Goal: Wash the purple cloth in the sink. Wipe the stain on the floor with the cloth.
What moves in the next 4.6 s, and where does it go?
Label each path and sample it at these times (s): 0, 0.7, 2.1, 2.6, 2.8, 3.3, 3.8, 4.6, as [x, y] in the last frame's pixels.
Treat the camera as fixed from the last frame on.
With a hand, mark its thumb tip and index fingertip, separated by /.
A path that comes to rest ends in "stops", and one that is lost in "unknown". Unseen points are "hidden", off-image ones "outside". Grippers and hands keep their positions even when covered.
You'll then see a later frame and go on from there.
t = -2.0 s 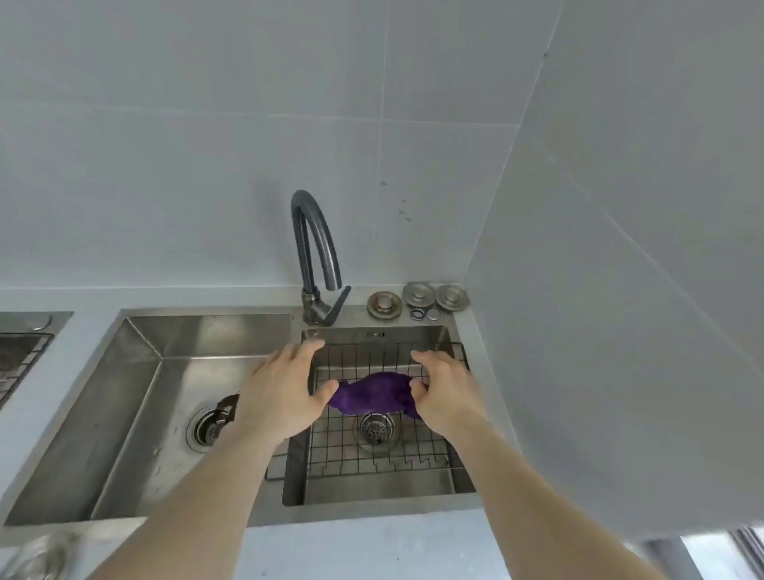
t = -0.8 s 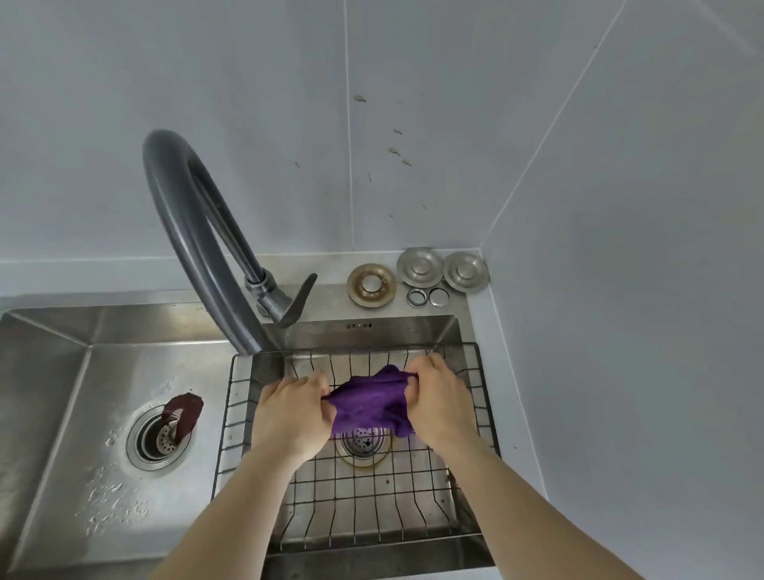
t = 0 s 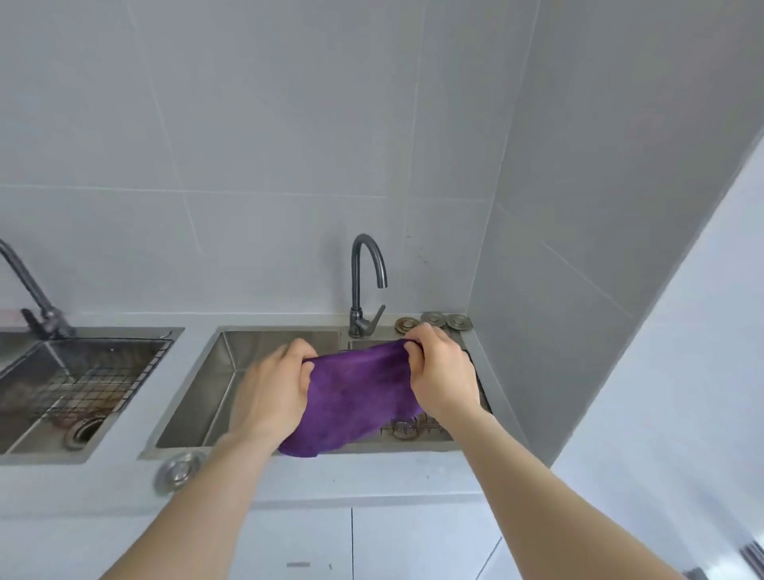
purple cloth: [357, 393] [447, 570] outside outside outside outside outside outside
left hand: [302, 360]/[309, 360] [373, 486]/[377, 487] outside outside outside outside outside outside
right hand: [413, 341]/[410, 344] [537, 490]/[539, 479] outside outside outside outside outside outside

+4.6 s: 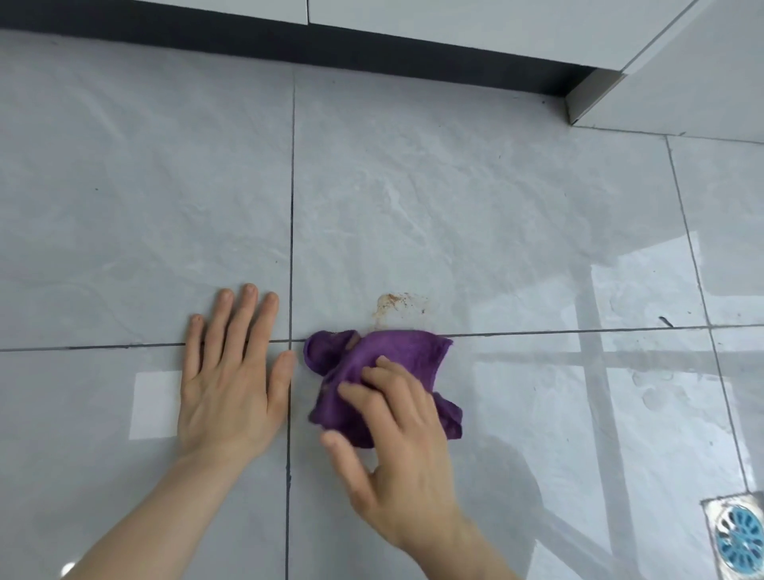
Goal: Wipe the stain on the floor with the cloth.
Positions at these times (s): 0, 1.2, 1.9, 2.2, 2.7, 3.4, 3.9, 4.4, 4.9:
purple cloth: [382, 380] [411, 302] [412, 340] [404, 314] [510, 263] [420, 329] [575, 314] [550, 311] [433, 374]
left hand: [280, 351]/[260, 298] [282, 351]/[257, 296] [283, 351]/[257, 297] [285, 352]/[258, 296] [301, 359]/[276, 303] [308, 345]/[281, 290] [288, 352]/[260, 296] stops
right hand: [331, 423]/[347, 387] [375, 315]/[379, 276] [376, 386]/[382, 334] [368, 323]/[394, 310] [513, 237]/[513, 246] [420, 313]/[419, 302] [611, 286]/[653, 282] [527, 296]/[568, 273] [396, 379]/[416, 332]

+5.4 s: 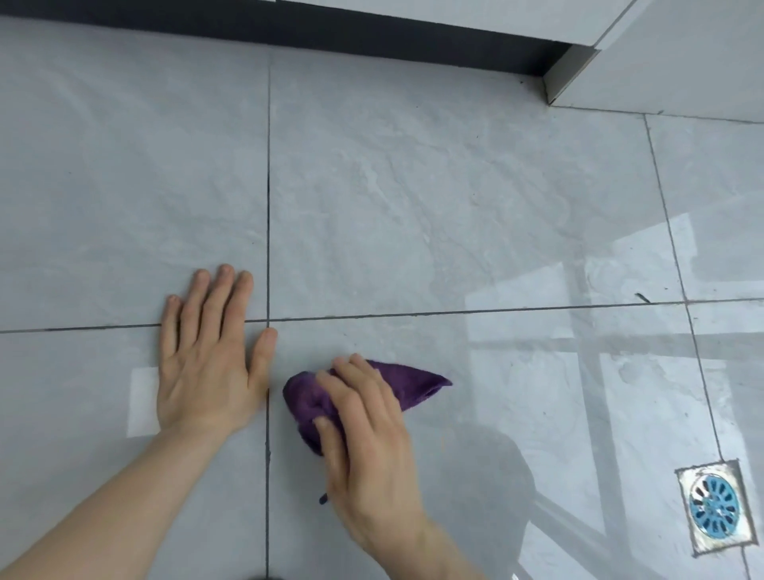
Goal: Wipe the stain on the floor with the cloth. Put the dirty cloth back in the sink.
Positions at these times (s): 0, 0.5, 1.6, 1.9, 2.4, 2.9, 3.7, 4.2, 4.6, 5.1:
purple cloth: [350, 396] [387, 318] [654, 360] [660, 306] [487, 311] [364, 420] [387, 397] [385, 363] [363, 468] [366, 459]
left hand: [262, 330]/[234, 276] [262, 330]/[234, 276] [439, 337]/[419, 283] [440, 343]/[425, 285] [343, 377]/[322, 314] [317, 386]/[328, 331] [360, 430]/[366, 388] [383, 377]/[361, 344] [352, 537]/[346, 492] [347, 510]/[355, 449]
right hand: [325, 412]/[318, 378] [346, 334]/[354, 295] [694, 343]/[695, 335] [679, 299]/[700, 292] [472, 313]/[485, 286] [323, 440]/[328, 387] [411, 417]/[393, 393] [426, 379]/[400, 339] [370, 510]/[372, 477] [370, 482]/[368, 433]

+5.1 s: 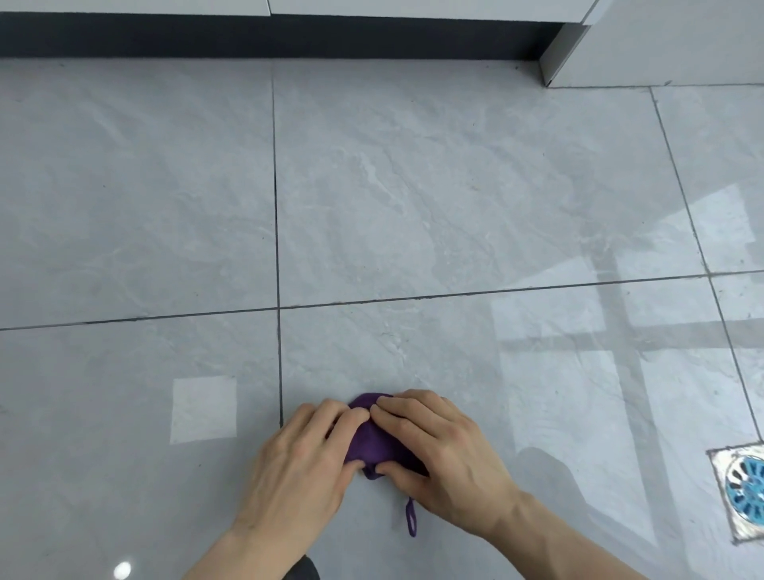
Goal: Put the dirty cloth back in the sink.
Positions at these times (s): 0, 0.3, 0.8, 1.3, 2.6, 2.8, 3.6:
purple cloth: [375, 437] [368, 418] [402, 239] hidden hidden hidden hidden
left hand: [358, 486]/[364, 427] [351, 457]/[358, 410] [353, 262]/[363, 223] unknown
right hand: [378, 457]/[375, 411] [394, 414]/[374, 397] [440, 266]/[427, 233] unknown

